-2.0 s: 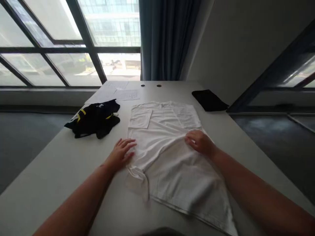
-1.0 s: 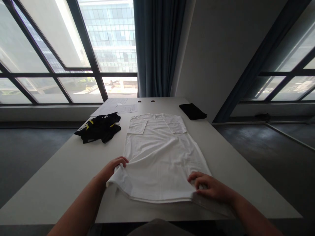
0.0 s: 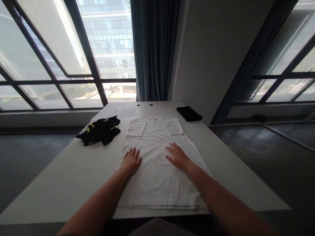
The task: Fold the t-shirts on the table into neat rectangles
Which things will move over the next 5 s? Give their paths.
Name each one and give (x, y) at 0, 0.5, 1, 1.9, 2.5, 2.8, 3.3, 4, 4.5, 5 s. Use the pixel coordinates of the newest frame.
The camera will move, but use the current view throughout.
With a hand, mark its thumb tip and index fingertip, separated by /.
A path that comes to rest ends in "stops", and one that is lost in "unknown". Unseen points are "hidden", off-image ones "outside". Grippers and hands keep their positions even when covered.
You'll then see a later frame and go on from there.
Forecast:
left hand: (140, 157)/(139, 150) (135, 160)/(134, 152) (139, 145)/(135, 140) stops
right hand: (168, 156)/(167, 148) (178, 155)/(179, 148) (172, 146)/(175, 140) (172, 146)/(175, 140) unknown

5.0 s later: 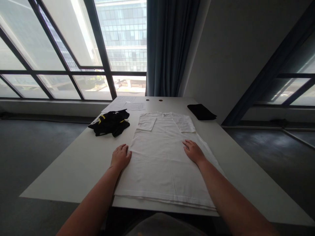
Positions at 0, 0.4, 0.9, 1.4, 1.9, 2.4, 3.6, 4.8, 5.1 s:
white t-shirt: (164, 149) (164, 149) (164, 150) (166, 148) (171, 148) (177, 149) (177, 150) (175, 146) (175, 145)
left hand: (130, 151)/(128, 146) (130, 151)/(129, 153) (128, 154)/(126, 150) (135, 156)/(132, 160) (156, 151)/(154, 154) (176, 161)/(174, 163) (153, 196)/(157, 195) (155, 149)/(156, 142) (156, 146)/(155, 137)
right hand: (185, 146)/(182, 142) (185, 146)/(183, 142) (185, 147)/(182, 142) (185, 147)/(182, 142) (185, 147)/(182, 142) (185, 147)/(182, 142) (184, 147)/(182, 142) (156, 123)/(157, 122) (155, 117)/(156, 119)

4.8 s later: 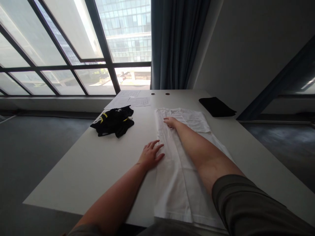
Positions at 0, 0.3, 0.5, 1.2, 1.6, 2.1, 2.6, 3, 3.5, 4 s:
left hand: (163, 155)/(164, 146) (163, 150)/(163, 139) (163, 151)/(162, 138) (165, 154)/(166, 144) (172, 165)/(173, 153) (178, 179)/(177, 177) (168, 156)/(164, 145) (168, 157)/(164, 145) (166, 155)/(162, 143) (166, 154)/(162, 143)
right hand: (163, 122)/(164, 121) (162, 115)/(163, 117) (164, 113)/(164, 114) (169, 117)/(171, 111) (167, 124)/(168, 121) (173, 123)/(172, 121) (160, 125)/(160, 120) (156, 118)/(159, 113) (157, 113)/(159, 110) (160, 132)/(159, 124)

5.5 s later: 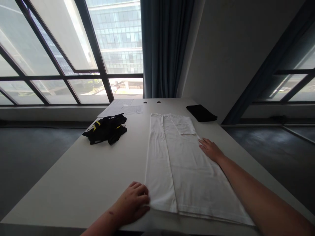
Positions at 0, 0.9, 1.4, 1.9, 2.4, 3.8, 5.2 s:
white t-shirt: (177, 153) (178, 152) (178, 152) (176, 151) (174, 152) (167, 153) (168, 149)
left hand: (148, 207)/(147, 205) (159, 198)/(158, 201) (228, 209)/(236, 207) (231, 202)/(236, 200) (217, 195)/(223, 199) (174, 208)/(179, 201) (174, 207)/(177, 201)

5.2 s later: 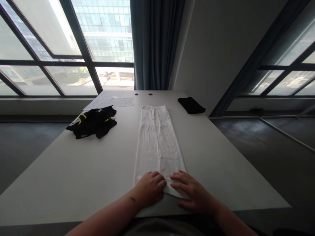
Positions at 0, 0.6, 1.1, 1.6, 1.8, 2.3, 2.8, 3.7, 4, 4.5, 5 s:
white t-shirt: (158, 141) (159, 144) (160, 144) (159, 145) (161, 146) (164, 153) (160, 146) stops
left hand: (162, 193)/(164, 187) (164, 190)/(167, 188) (147, 191)/(160, 184) (127, 191)/(142, 181) (133, 189)/(142, 185) (136, 180)/(138, 182) (137, 154)/(137, 154) (145, 154)/(145, 149) (157, 174)/(159, 160) (146, 167)/(146, 158) (141, 150)/(141, 148)
right hand: (178, 202)/(170, 186) (187, 194)/(178, 186) (184, 188)/(177, 182) (185, 192)/(177, 183) (189, 193)/(180, 186) (198, 182)/(195, 187) (182, 155)/(181, 149) (179, 156)/(177, 149) (165, 169)/(163, 157) (161, 169)/(159, 158) (156, 167)/(155, 155)

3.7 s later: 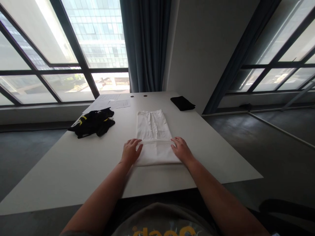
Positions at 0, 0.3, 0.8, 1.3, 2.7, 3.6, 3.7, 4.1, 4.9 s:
white t-shirt: (155, 138) (153, 137) (154, 137) (154, 137) (154, 137) (154, 138) (154, 140) (155, 150) (155, 150)
left hand: (141, 145)/(142, 141) (154, 161)/(155, 150) (143, 156)/(144, 149) (138, 142)/(139, 141) (140, 155)/(136, 147) (135, 158)/(134, 159) (135, 160)/(134, 161) (133, 174)/(131, 180) (138, 132)/(138, 129)
right hand: (172, 144)/(170, 140) (160, 156)/(159, 147) (156, 156)/(155, 148) (152, 155)/(151, 145) (165, 150)/(167, 141) (176, 157)/(173, 155) (177, 160)/(173, 158) (181, 173)/(176, 171) (167, 136)/(165, 132)

